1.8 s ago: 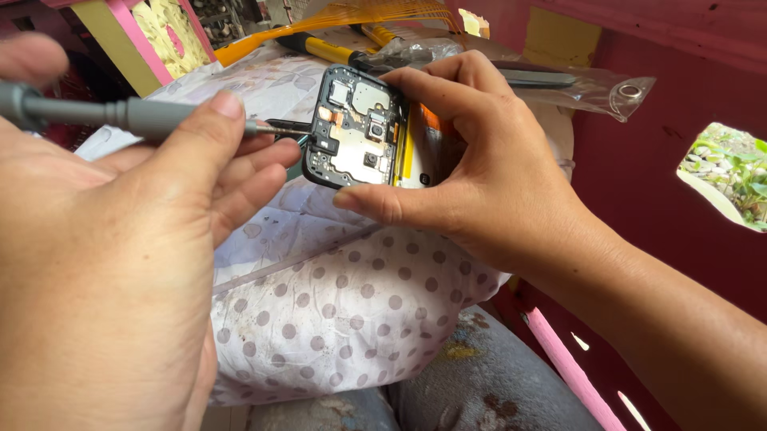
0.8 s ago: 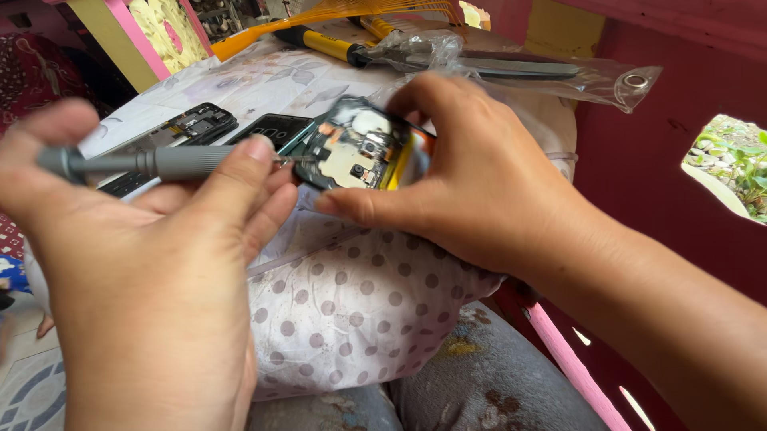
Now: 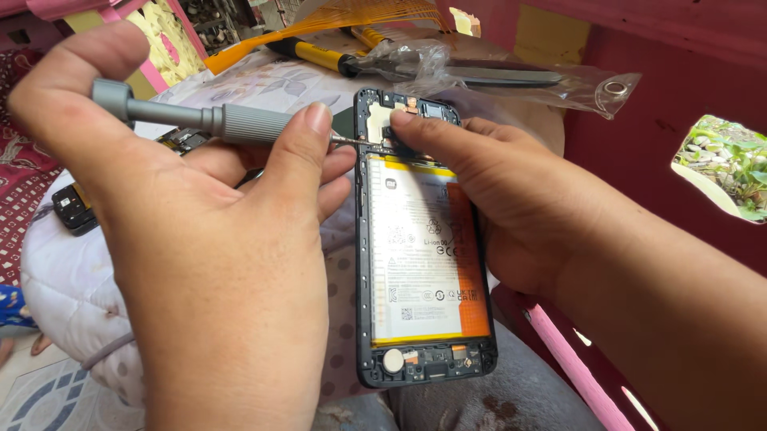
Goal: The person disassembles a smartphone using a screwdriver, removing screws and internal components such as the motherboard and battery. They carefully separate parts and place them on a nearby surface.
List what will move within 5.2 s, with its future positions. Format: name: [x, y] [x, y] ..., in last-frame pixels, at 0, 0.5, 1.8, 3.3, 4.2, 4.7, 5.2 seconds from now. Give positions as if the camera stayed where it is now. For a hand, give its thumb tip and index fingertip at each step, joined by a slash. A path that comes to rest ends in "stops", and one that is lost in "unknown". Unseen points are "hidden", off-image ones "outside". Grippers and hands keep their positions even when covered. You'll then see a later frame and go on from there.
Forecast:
gray precision screwdriver: [249, 126] [253, 124] [252, 127] [161, 123] [192, 103] [205, 120] [195, 148]
opened smartphone with white and orange battery: [422, 237] [406, 231] [409, 237] [408, 270] [411, 273] [402, 275] [388, 288]
small camera module with orange flex cable: [411, 104] [410, 99] [398, 108] [350, 148] [334, 170] [331, 179] [298, 188]
left hand: [314, 109]/[145, 47] [319, 112]/[165, 55] [272, 116]/[48, 87] [210, 123]/[59, 79] [253, 109]/[193, 50] [246, 121]/[254, 104] [216, 138]/[218, 99]
right hand: [404, 115]/[393, 136] [394, 111]/[402, 99] [373, 191]/[404, 95] [370, 257]/[347, 135] [369, 282]/[348, 158] [373, 289]/[334, 162] [349, 291]/[291, 126]

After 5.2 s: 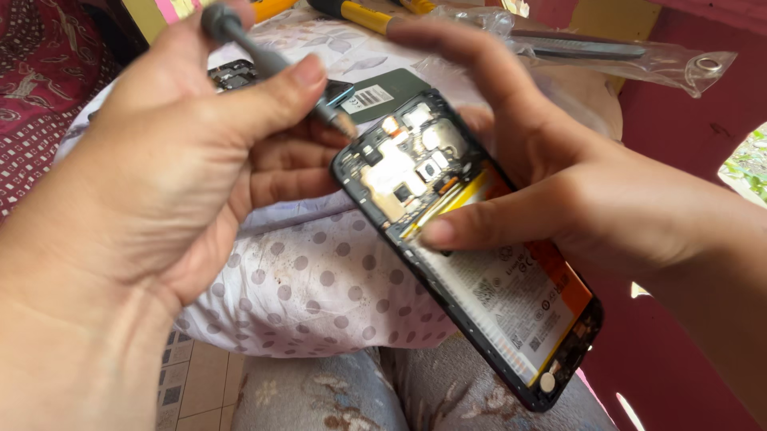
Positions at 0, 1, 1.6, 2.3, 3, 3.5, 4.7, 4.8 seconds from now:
gray precision screwdriver: [280, 72] [249, 60] [240, 49] [204, 103] [183, 149] [175, 144] [227, 164] [231, 166]
opened smartphone with white and orange battery: [473, 245] [443, 248] [438, 251] [442, 255] [458, 274] [471, 245] [440, 252] [446, 256]
small camera module with orange flex cable: [392, 127] [355, 142] [355, 146] [346, 159] hidden hidden [394, 123] [402, 126]
left hand: [313, 60]/[306, 25] [296, 77]/outside [273, 48]/outside [204, 73]/[132, 31] [178, 119]/[92, 88] [148, 112]/[70, 91] [259, 138]/[149, 115] [278, 149]/[131, 110]
right hand: [432, 243]/[390, 60] [364, 257]/[345, 139] [369, 256]/[333, 126] [373, 265]/[344, 147] [365, 268]/[329, 172] [397, 209]/[385, 123] [403, 128]/[390, 110] [411, 126]/[397, 127]

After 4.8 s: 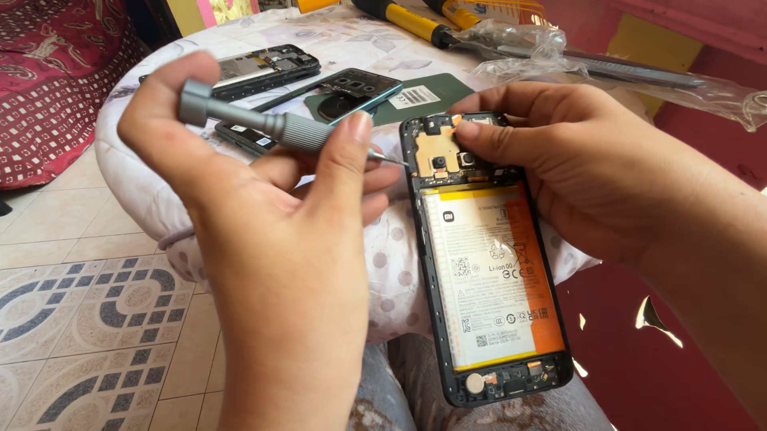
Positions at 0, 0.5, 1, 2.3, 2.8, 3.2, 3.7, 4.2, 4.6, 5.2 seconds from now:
gray precision screwdriver: [307, 134] [371, 154] [373, 127] [424, 140] [427, 132] [406, 145] [385, 157] [294, 146] [341, 151] [433, 162]
opened smartphone with white and orange battery: [484, 254] [489, 255] [494, 254] [494, 257] [496, 259] [497, 259] [487, 261] [475, 231] [505, 171] [532, 191]
small camera module with orange flex cable: [457, 121] [466, 123] [467, 123] [469, 123] [465, 125] [464, 128] [462, 132] [456, 102] [471, 7] hidden
left hand: [359, 122]/[220, 65] [411, 152]/[280, 107] [414, 116]/[268, 5] [475, 132]/[356, 44] [478, 126]/[384, 7] [446, 99]/[418, 62] [448, 133]/[343, 122] [339, 162]/[286, 52] [594, 250]/[377, 92] [629, 130]/[451, 110]
right hand: [469, 121]/[449, 122] [480, 121]/[456, 124] [484, 124]/[462, 131] [509, 188]/[459, 116] [508, 190]/[459, 114] [506, 188]/[454, 125] [507, 189]/[466, 115] [525, 165]/[499, 69] [523, 43]/outside [517, 33]/[437, 34]

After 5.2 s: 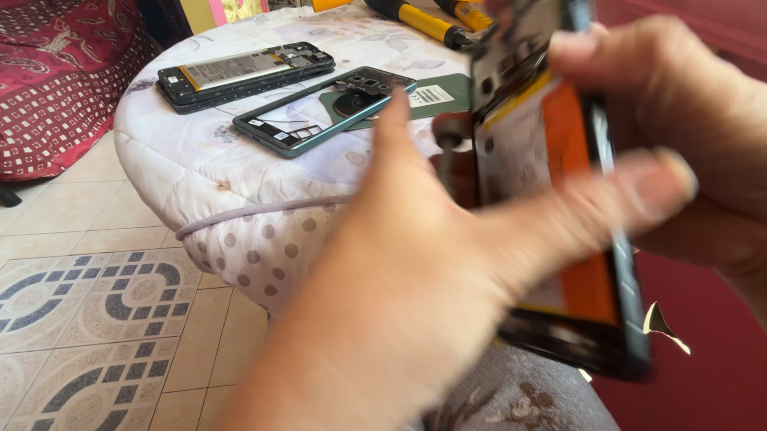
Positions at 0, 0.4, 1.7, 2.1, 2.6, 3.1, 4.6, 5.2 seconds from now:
gray precision screwdriver: [453, 162] [279, 66] [353, 61] [376, 13] [364, 39] outside [381, 13] [298, 29]
opened smartphone with white and orange battery: [545, 192] [539, 227] [561, 264] [581, 247] [582, 247] [630, 289] [565, 230] [561, 233]
left hand: [639, 134]/[469, 115] outside/[258, 50] outside/[366, 44] outside outside/[412, 15] outside [455, 0]/outside outside
right hand: [537, 46]/[457, 44] [492, 115]/[460, 76] [463, 192]/[450, 127] [502, 186]/[436, 159] [496, 199]/[449, 165] [573, 246]/[482, 239] [542, 97]/[454, 224] [548, 97]/[479, 159]

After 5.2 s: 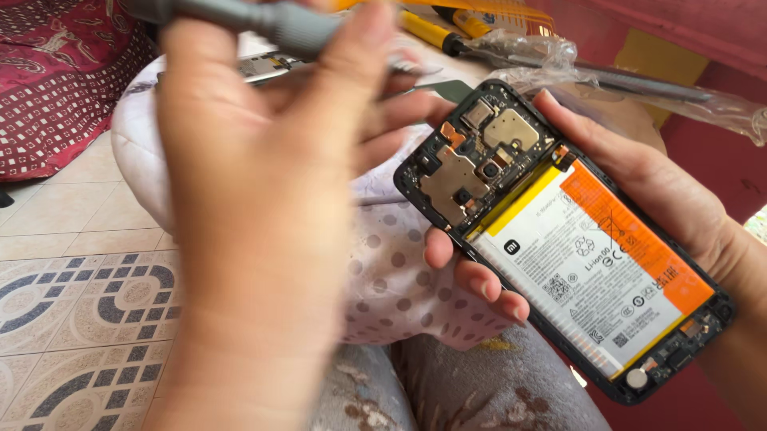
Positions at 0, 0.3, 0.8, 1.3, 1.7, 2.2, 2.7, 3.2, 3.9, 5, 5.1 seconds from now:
gray precision screwdriver: [300, 30] [328, 46] [339, 52] [325, 48] [355, 124] [407, 156] [396, 145] [321, 123] [392, 129] [400, 126] [403, 126]
opened smartphone with white and orange battery: [561, 239] [560, 236] [569, 240] [565, 238] [568, 239] [569, 241] [566, 240] [583, 242] [568, 239] [570, 248] [572, 250]
left hand: outside [389, 42]/[342, 41] [409, 37]/[364, 30] [377, 32]/[361, 39] [427, 104]/[431, 110] [438, 151]/[424, 127] [437, 142]/[414, 132] [360, 124]/[344, 131] [468, 124]/[460, 133] [453, 122]/[417, 116] [454, 119]/[417, 117]
right hand: [550, 103]/[479, 163] [547, 100]/[452, 219] [552, 98]/[449, 210] [551, 97]/[442, 190] [548, 99]/[452, 207] [513, 88]/[432, 195] [505, 92]/[428, 196] [545, 94]/[439, 143] [555, 93]/[453, 174] [539, 102]/[444, 201] [540, 100]/[441, 200]

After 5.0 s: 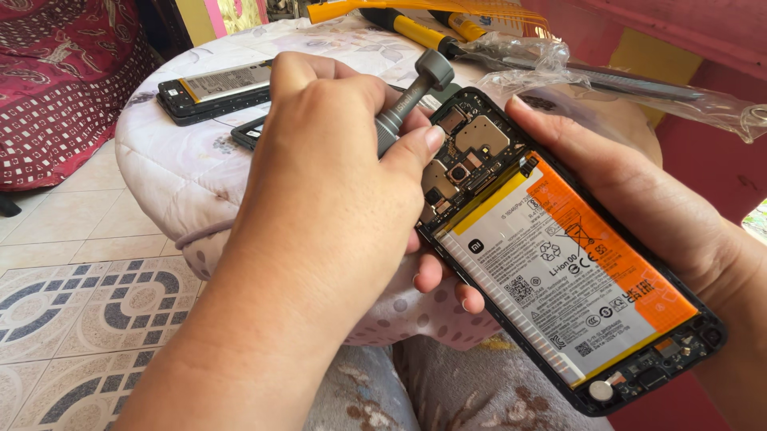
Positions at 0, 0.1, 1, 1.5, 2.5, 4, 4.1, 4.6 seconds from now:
gray precision screwdriver: [383, 134] [386, 134] [334, 71] [349, 74] [352, 128] [349, 106] [355, 108] [346, 117]
opened smartphone with white and orange battery: [551, 249] [553, 251] [547, 240] [553, 241] [562, 250] [567, 248] [565, 246] [571, 248]
left hand: [434, 129]/[400, 123] [435, 126]/[401, 125] [358, 59]/[363, 67] [408, 53]/[389, 69] [395, 108]/[364, 115] [400, 75]/[360, 88] [419, 79]/[369, 98] [383, 97]/[397, 102]
right hand: [516, 107]/[428, 207] [517, 105]/[425, 206] [528, 103]/[420, 169] [529, 102]/[432, 197] [537, 110]/[459, 151] [543, 117]/[449, 167] [529, 113]/[442, 210] [542, 118]/[459, 210]

